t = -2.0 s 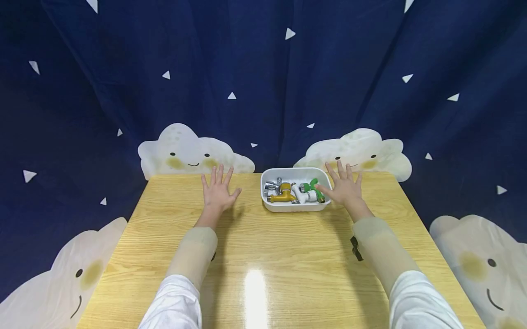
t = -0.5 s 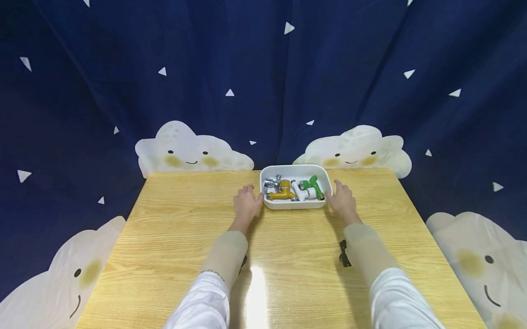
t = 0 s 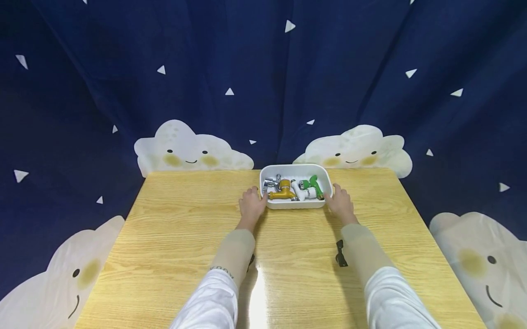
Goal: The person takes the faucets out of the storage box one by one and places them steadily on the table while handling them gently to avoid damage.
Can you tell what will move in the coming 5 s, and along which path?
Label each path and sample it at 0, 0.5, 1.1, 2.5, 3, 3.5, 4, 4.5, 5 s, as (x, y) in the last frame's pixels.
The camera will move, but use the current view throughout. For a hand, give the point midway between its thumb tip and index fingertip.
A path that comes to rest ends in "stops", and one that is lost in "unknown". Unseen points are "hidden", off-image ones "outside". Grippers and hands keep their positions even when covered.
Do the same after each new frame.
white plastic storage box: (296, 186) (296, 186) (295, 186) (284, 191) (280, 191) (275, 193) (273, 195) stops
green faucet: (313, 184) (313, 184) (312, 184) (302, 188) (298, 190) (294, 191) (292, 193) (290, 194) (287, 194)
white faucet: (302, 193) (302, 193) (302, 194) (291, 198) (287, 200) (283, 201) (280, 203) (278, 205) (276, 205)
left hand: (263, 191) (265, 191) (265, 191) (253, 194) (248, 195) (244, 196) (241, 198) (239, 201) (237, 202)
right hand: (332, 189) (331, 190) (331, 190) (321, 195) (316, 197) (311, 198) (308, 200) stops

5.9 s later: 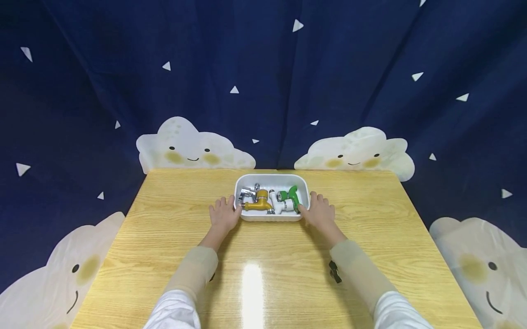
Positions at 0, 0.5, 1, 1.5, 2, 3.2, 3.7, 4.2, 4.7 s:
green faucet: (291, 195) (291, 195) (291, 195) (291, 195) (286, 194) (288, 194) (288, 191) (284, 187) (282, 184)
right hand: (307, 199) (298, 185) (289, 185) (287, 187) (287, 190) (286, 194) (285, 190) (281, 187) (278, 188)

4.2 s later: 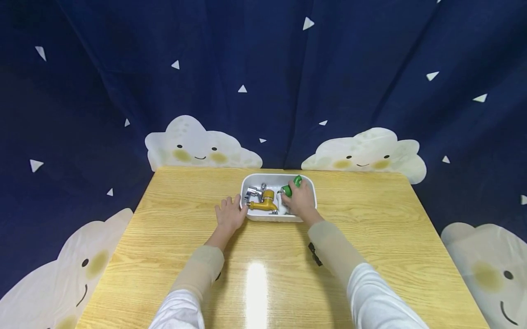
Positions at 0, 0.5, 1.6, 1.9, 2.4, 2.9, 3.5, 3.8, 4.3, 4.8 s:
green faucet: (291, 187) (289, 185) (284, 203) (285, 212) (289, 228) (293, 236) (296, 239) stops
right hand: (288, 187) (284, 188) (280, 210) (281, 220) (286, 237) (290, 244) (294, 247) stops

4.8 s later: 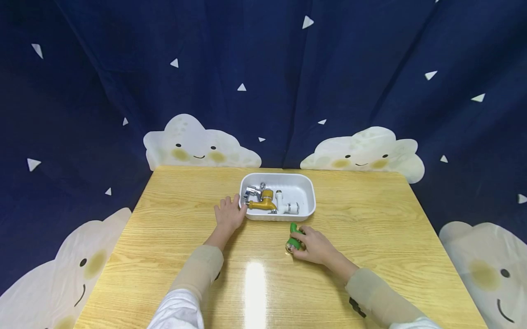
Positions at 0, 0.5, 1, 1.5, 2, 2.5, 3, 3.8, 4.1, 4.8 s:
right hand: (294, 242) (293, 241) (294, 232) (299, 207) (294, 197) (284, 194) (280, 196) (279, 200) stops

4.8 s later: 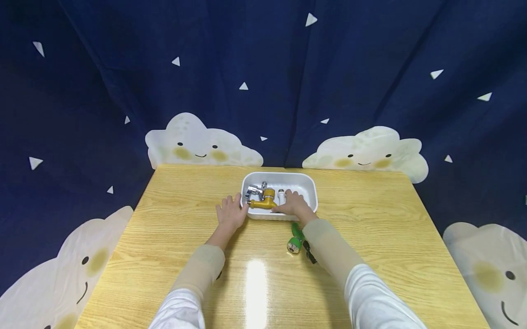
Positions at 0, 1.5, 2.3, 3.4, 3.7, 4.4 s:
white faucet: (282, 200) (288, 200) (286, 197) (282, 195) (279, 197) (275, 209)
right hand: (281, 202) (291, 207) (289, 202) (283, 200) (281, 202) (277, 213)

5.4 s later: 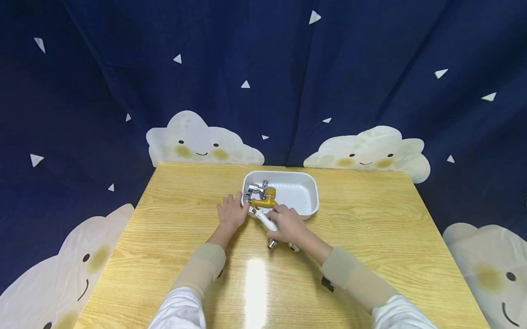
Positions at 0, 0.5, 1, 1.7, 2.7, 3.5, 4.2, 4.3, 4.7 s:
white faucet: (270, 225) (269, 232) (267, 235) (265, 235) stops
right hand: (269, 225) (267, 231) (267, 235) (264, 235) (263, 236) (259, 229) (264, 198) (265, 194) (267, 190)

